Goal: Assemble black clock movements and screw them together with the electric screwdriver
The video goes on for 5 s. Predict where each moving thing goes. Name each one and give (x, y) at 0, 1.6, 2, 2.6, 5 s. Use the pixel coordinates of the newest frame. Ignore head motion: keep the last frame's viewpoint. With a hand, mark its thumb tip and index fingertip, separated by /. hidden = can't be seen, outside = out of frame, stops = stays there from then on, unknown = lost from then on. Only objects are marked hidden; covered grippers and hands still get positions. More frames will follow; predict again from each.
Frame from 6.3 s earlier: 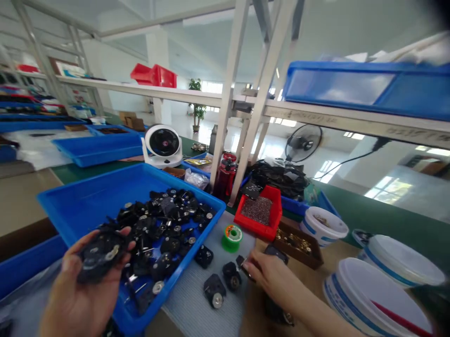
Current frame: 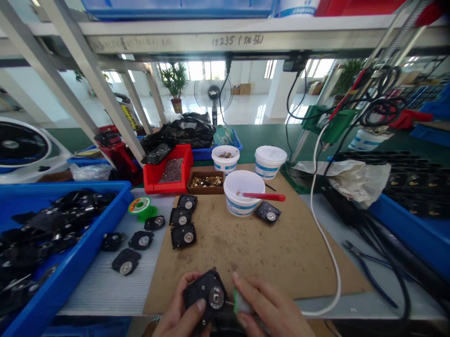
black clock movement: hidden hidden (214, 311) (204, 291) hidden
green-tipped probe with white cable: (241, 301) (233, 318) (246, 297) (235, 304) (233, 306)
right hand: (245, 312)/(231, 279) (237, 325)/(227, 296) (231, 336)/(231, 315) (239, 297)/(237, 309) (237, 298)/(235, 311)

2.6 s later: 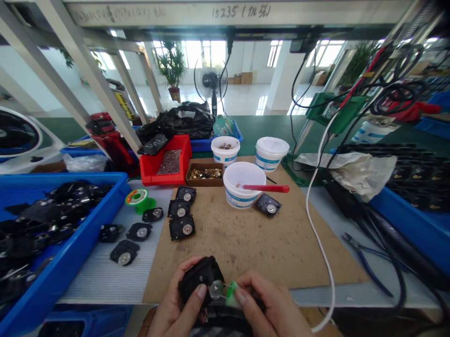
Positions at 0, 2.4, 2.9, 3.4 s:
green-tipped probe with white cable: (233, 295) (231, 296) (231, 295) (237, 285)
right hand: (238, 289)/(235, 300) (235, 289)/(233, 301) (237, 288)/(233, 298) (244, 293)/(229, 275)

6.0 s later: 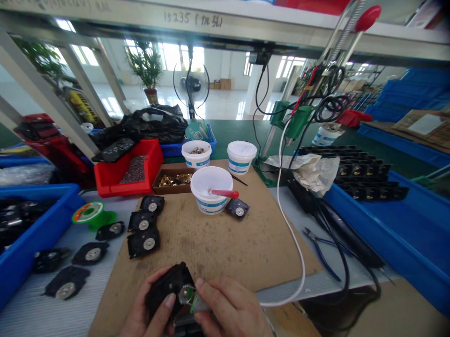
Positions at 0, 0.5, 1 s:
green-tipped probe with white cable: (198, 302) (199, 300) (228, 244)
right hand: (202, 311)/(195, 286) (200, 308)/(195, 284) (221, 254)/(220, 232)

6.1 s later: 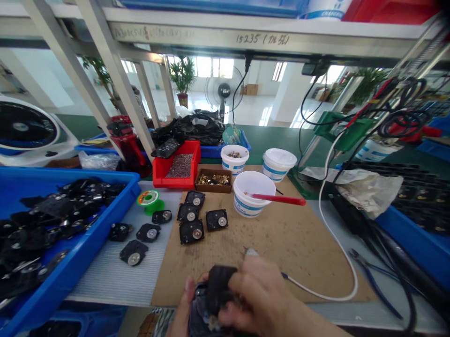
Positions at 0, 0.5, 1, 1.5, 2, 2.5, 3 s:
black clock movement: (210, 309) (211, 304) (216, 300) (212, 304) (204, 300) (203, 300) (207, 309)
small black cover plate with motor: (220, 285) (238, 254) (241, 254) (239, 254) (238, 253) (256, 252) (253, 273)
left hand: (196, 274)/(221, 282) (194, 276)/(217, 276) (199, 283)/(214, 275) (195, 279)/(219, 278) (189, 278)/(213, 274) (186, 276)/(212, 273) (191, 284)/(217, 278)
right hand: (229, 300)/(234, 291) (241, 268)/(238, 254) (223, 308)/(223, 308) (243, 271)/(241, 261) (239, 268)/(242, 260) (255, 265)/(259, 263) (261, 289)/(256, 277)

